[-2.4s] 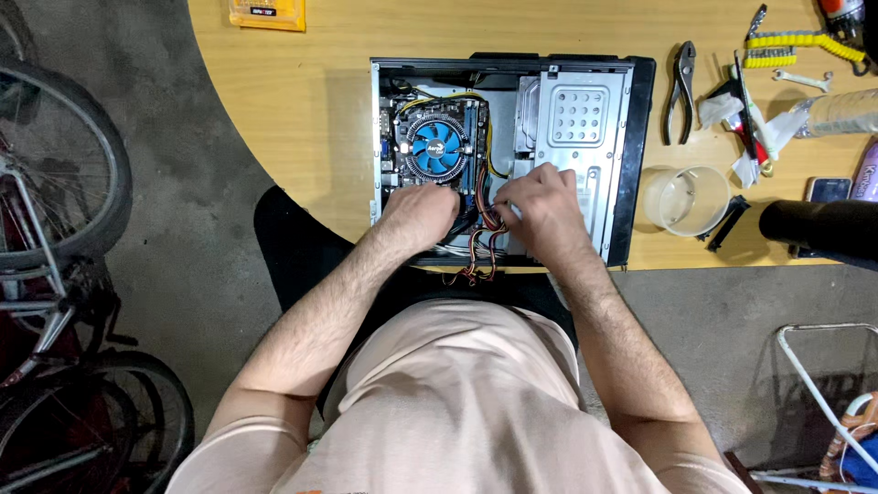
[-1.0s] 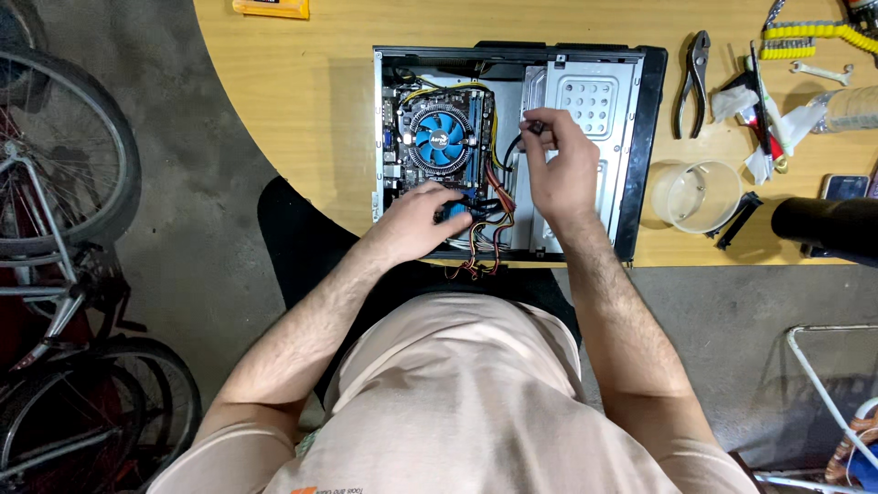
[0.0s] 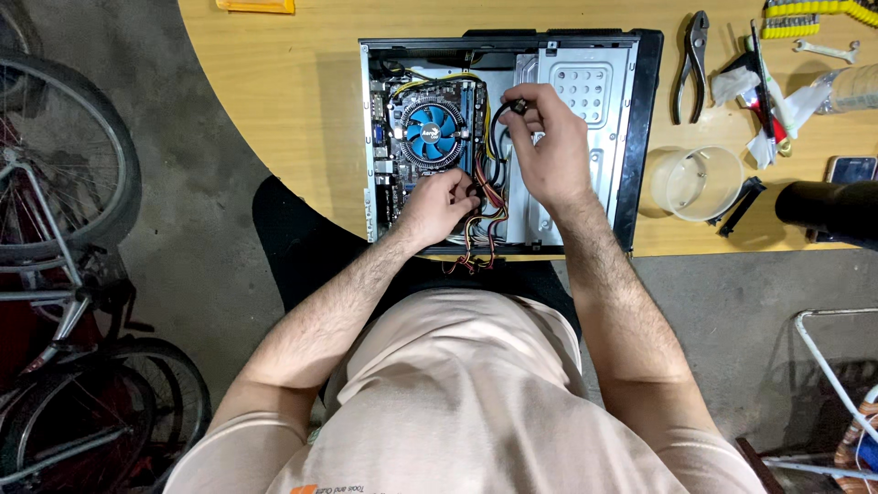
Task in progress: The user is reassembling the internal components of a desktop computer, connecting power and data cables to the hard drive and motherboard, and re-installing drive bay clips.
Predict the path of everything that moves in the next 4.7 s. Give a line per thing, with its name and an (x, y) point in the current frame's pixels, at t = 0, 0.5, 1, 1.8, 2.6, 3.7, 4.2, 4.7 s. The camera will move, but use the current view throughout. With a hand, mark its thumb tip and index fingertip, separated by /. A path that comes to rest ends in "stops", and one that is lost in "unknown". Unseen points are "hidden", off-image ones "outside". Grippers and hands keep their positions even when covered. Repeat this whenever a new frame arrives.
black SATA data cable: (495, 137) (495, 162) (498, 168) (497, 168) (490, 168) (499, 161) stops
left hand: (478, 199)/(470, 196) (482, 215)/(485, 206) (484, 214)/(485, 220) (491, 210)/(486, 219) (477, 210)/(479, 205) (491, 155)/(496, 150) (493, 130)/(486, 112) (501, 114)/(505, 93)
right hand: (508, 115)/(507, 99) (494, 130)/(484, 111) (494, 142)/(494, 130) (489, 132)/(485, 117) (489, 138)/(480, 126) (503, 129)/(497, 117) (504, 130)/(501, 131) (487, 170)/(487, 170)

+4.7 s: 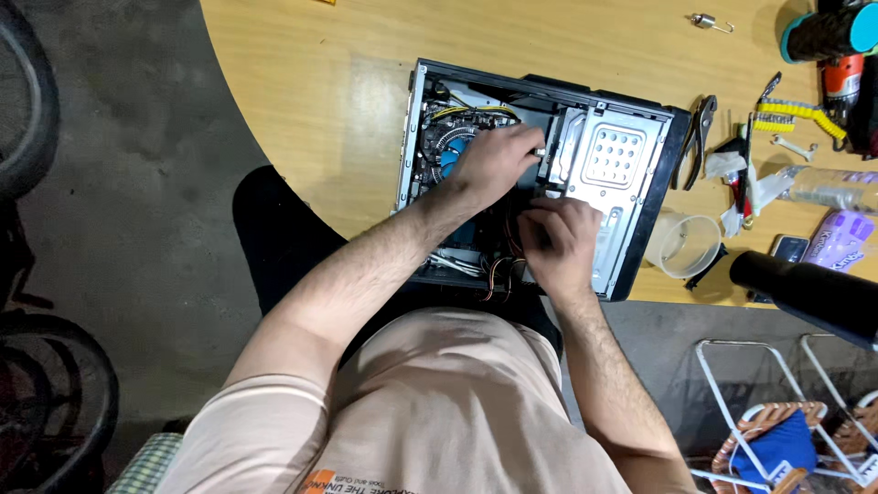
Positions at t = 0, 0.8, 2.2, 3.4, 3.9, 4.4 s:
black SATA data cable: (519, 192) (532, 183) (527, 224) (527, 224) (527, 224) hidden
multicolored SATA power cable with black connectors: (510, 274) (510, 274) (517, 307) (505, 317) (637, 267) (604, 175)
left hand: (538, 159)/(547, 141) (544, 147)/(547, 135) (524, 350)/(518, 332) (520, 338)/(532, 318) (485, 308)/(484, 306) (582, 185)/(573, 175)
right hand: (524, 215)/(527, 217) (552, 182)/(560, 164) (532, 349)/(529, 317) (547, 407)/(543, 394) (771, 362)/(774, 353) (740, 250)/(715, 234)

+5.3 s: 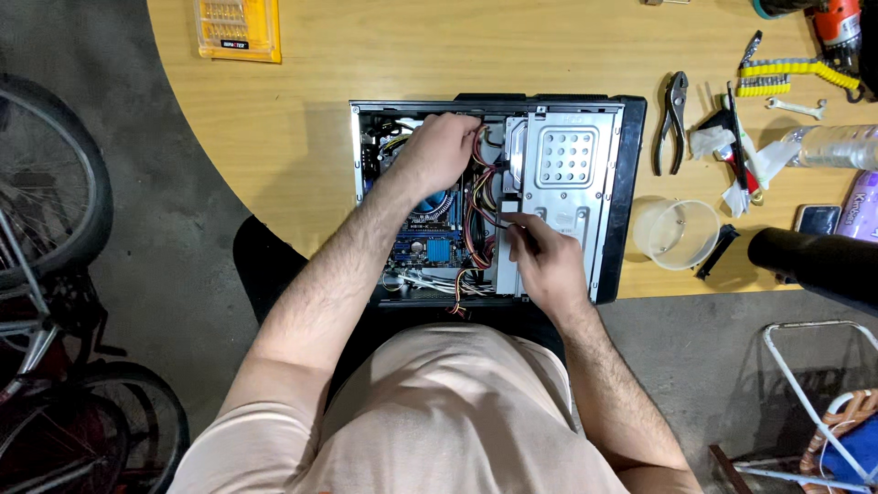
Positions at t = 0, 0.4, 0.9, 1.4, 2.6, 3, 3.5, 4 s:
multicolored SATA power cable with black connectors: (481, 172) (482, 185) (488, 192) (488, 189) (482, 165) (478, 165) (468, 147) (482, 156)
left hand: (473, 145)/(485, 146) (467, 167)/(481, 156) (478, 160)/(472, 157) (484, 155)/(487, 136) (479, 181)/(490, 170) (481, 189)/(491, 178) (483, 169)/(483, 170) (490, 130)/(489, 148)
right hand: (517, 228)/(506, 220) (519, 226)/(505, 216) (516, 227)/(502, 220) (513, 226)/(516, 218) (487, 203)/(506, 192) (492, 206)/(501, 179) (498, 185)/(500, 170) (524, 167)/(524, 142)

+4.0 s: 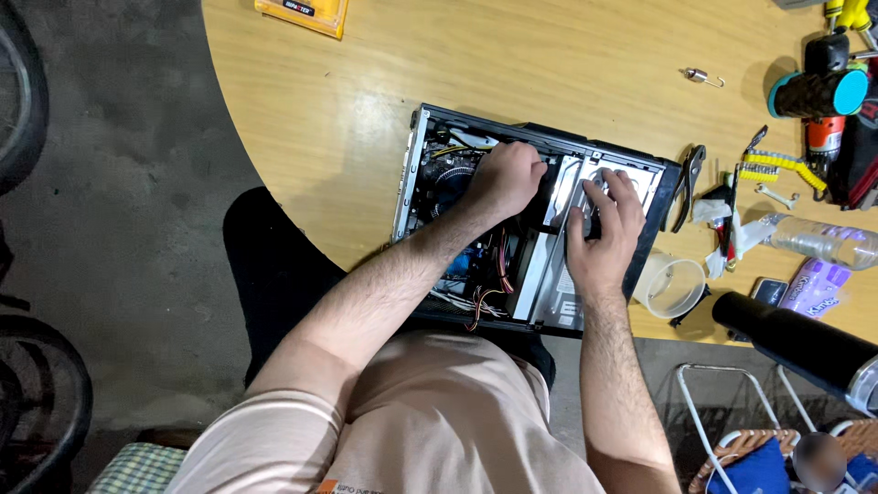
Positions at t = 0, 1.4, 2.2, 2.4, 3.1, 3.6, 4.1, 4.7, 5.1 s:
multicolored SATA power cable with black connectors: (528, 185) (531, 192) (538, 189) (539, 187) (542, 193) (542, 210) (535, 204) stops
left hand: (544, 163)/(535, 179) (548, 166)/(542, 183) (554, 171)/(553, 190) (553, 170)/(551, 183) (517, 214)/(533, 190) (534, 220)/(546, 193) (535, 197)/(532, 173) (520, 215)/(521, 199) (539, 216)/(540, 199)

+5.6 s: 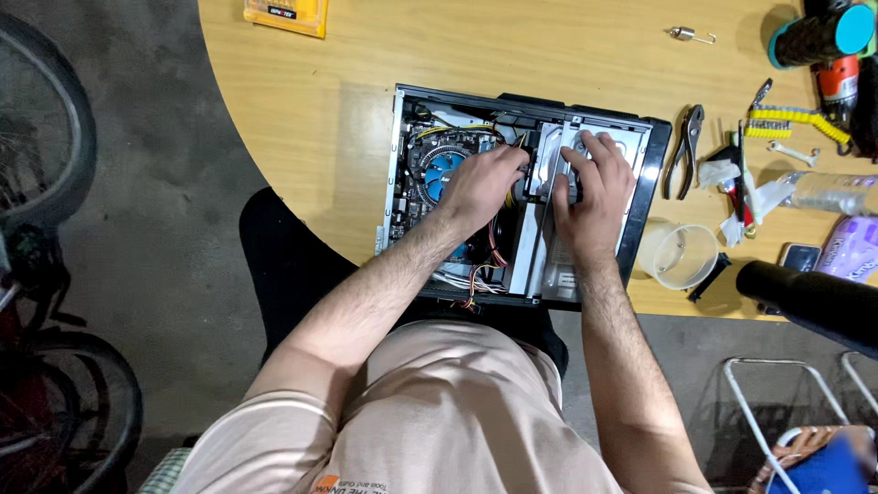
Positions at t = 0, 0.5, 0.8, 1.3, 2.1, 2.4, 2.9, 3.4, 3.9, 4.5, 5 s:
multicolored SATA power cable with black connectors: (516, 181) (513, 180) (517, 177) (514, 152) (516, 167) (516, 168) (514, 174) (520, 162) (516, 148) (521, 169) (520, 174)
left hand: (522, 177)/(527, 168) (522, 172)/(524, 158) (522, 172)/(526, 160) (532, 172)/(523, 160) (522, 163)/(522, 157) (521, 160)/(520, 161) (521, 159)/(518, 163) (526, 156)/(530, 153) (524, 180)/(524, 151) (530, 189)/(527, 152) (503, 164)/(518, 138)

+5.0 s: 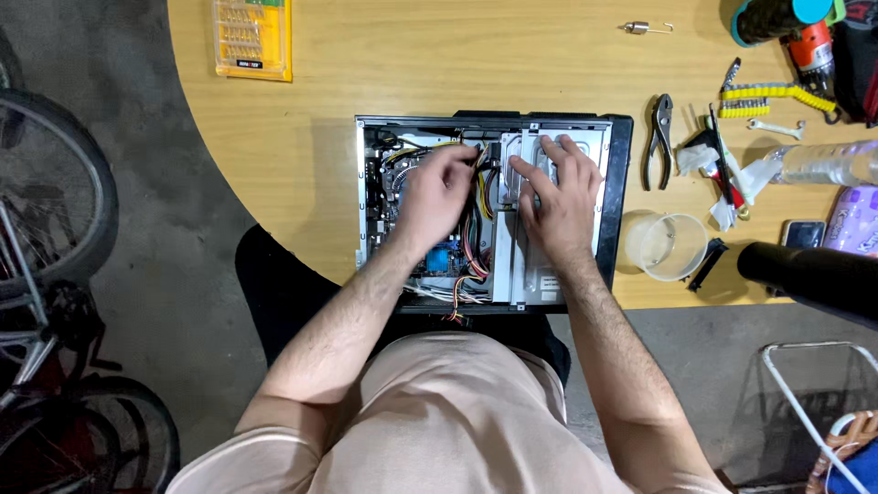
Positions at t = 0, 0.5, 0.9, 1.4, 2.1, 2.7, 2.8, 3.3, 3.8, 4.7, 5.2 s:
left hand: (464, 178)/(475, 151) (470, 156)/(483, 147) (459, 169)/(477, 152) (472, 192)/(467, 170) (473, 191)/(463, 174) (475, 184)/(473, 184) (475, 180)/(472, 180) (481, 179)/(477, 161) (483, 187)/(474, 142) (457, 274)/(456, 268) (451, 276)/(451, 271)
right hand: (530, 184)/(511, 163) (532, 181)/(515, 160) (532, 182)/(516, 160) (532, 181)/(518, 158) (534, 180)/(519, 159) (533, 181)/(519, 161) (532, 182)/(519, 161) (532, 183)/(520, 164) (532, 181)/(519, 164) (477, 285)/(478, 263) (486, 345)/(484, 333)

